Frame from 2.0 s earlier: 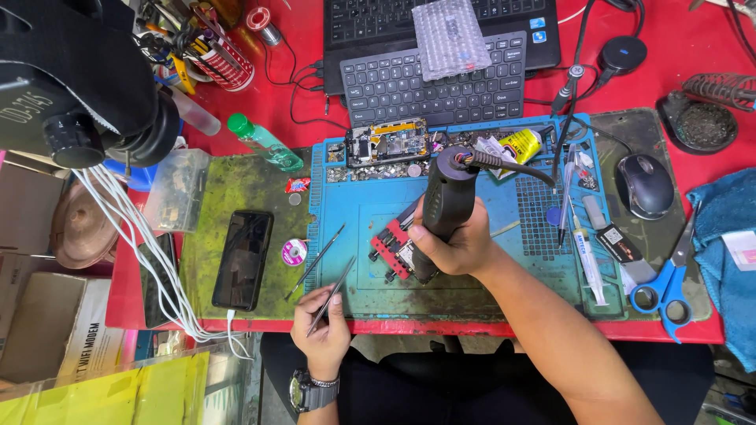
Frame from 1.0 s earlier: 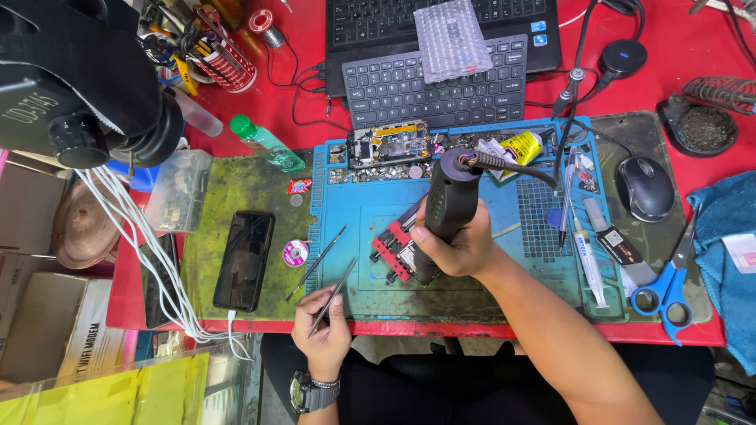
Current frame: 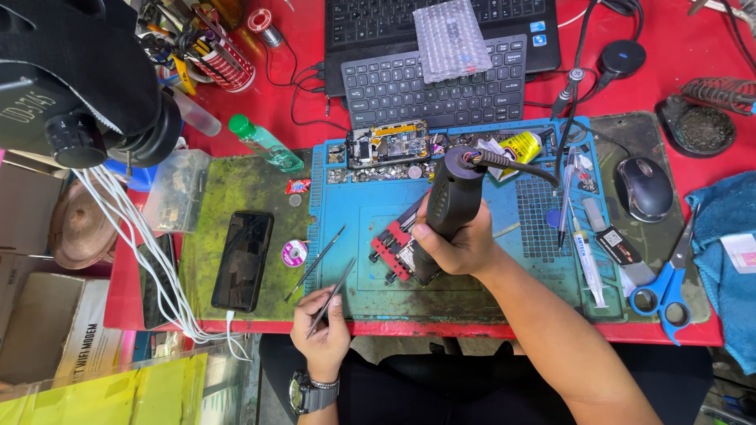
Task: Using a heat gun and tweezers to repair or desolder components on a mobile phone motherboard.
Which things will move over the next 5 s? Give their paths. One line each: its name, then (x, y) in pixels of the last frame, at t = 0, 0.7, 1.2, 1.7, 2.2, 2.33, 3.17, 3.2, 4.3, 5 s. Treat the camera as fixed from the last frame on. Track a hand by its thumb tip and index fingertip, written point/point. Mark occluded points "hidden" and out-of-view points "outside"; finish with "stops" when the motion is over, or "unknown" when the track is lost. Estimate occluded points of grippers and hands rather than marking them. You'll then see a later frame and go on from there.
metal tweezers: (330, 299) (330, 298) (331, 298) (330, 298) (330, 298) (331, 298) (388, 341) stops
left hand: (337, 300)/(328, 301) (336, 300)/(327, 301) (336, 300)/(328, 302) (336, 300)/(328, 301) (336, 300)/(328, 302) (336, 299)/(328, 301) (397, 337)/(391, 337) (398, 336)/(391, 336) (401, 329)/(392, 335) (396, 327)/(391, 332)

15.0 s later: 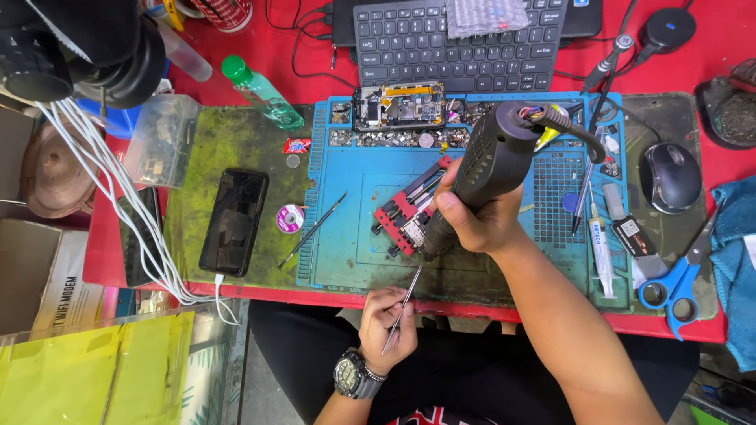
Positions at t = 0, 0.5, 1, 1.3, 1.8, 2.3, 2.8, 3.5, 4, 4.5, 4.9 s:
black hot air gun: (488, 169) (485, 170) (487, 169) (486, 169) (486, 171) (487, 169) (483, 172) (484, 172) (482, 181) (483, 186) (482, 187)
right hand: (443, 195)/(443, 179) (440, 196)/(441, 182) (442, 195)/(444, 179) (441, 195)/(442, 179) (440, 196)/(442, 181) (442, 195)/(442, 178) (440, 195)/(440, 180) (441, 195)/(442, 181) (436, 205)/(439, 188) (434, 213)/(439, 189) (433, 216)/(436, 194)

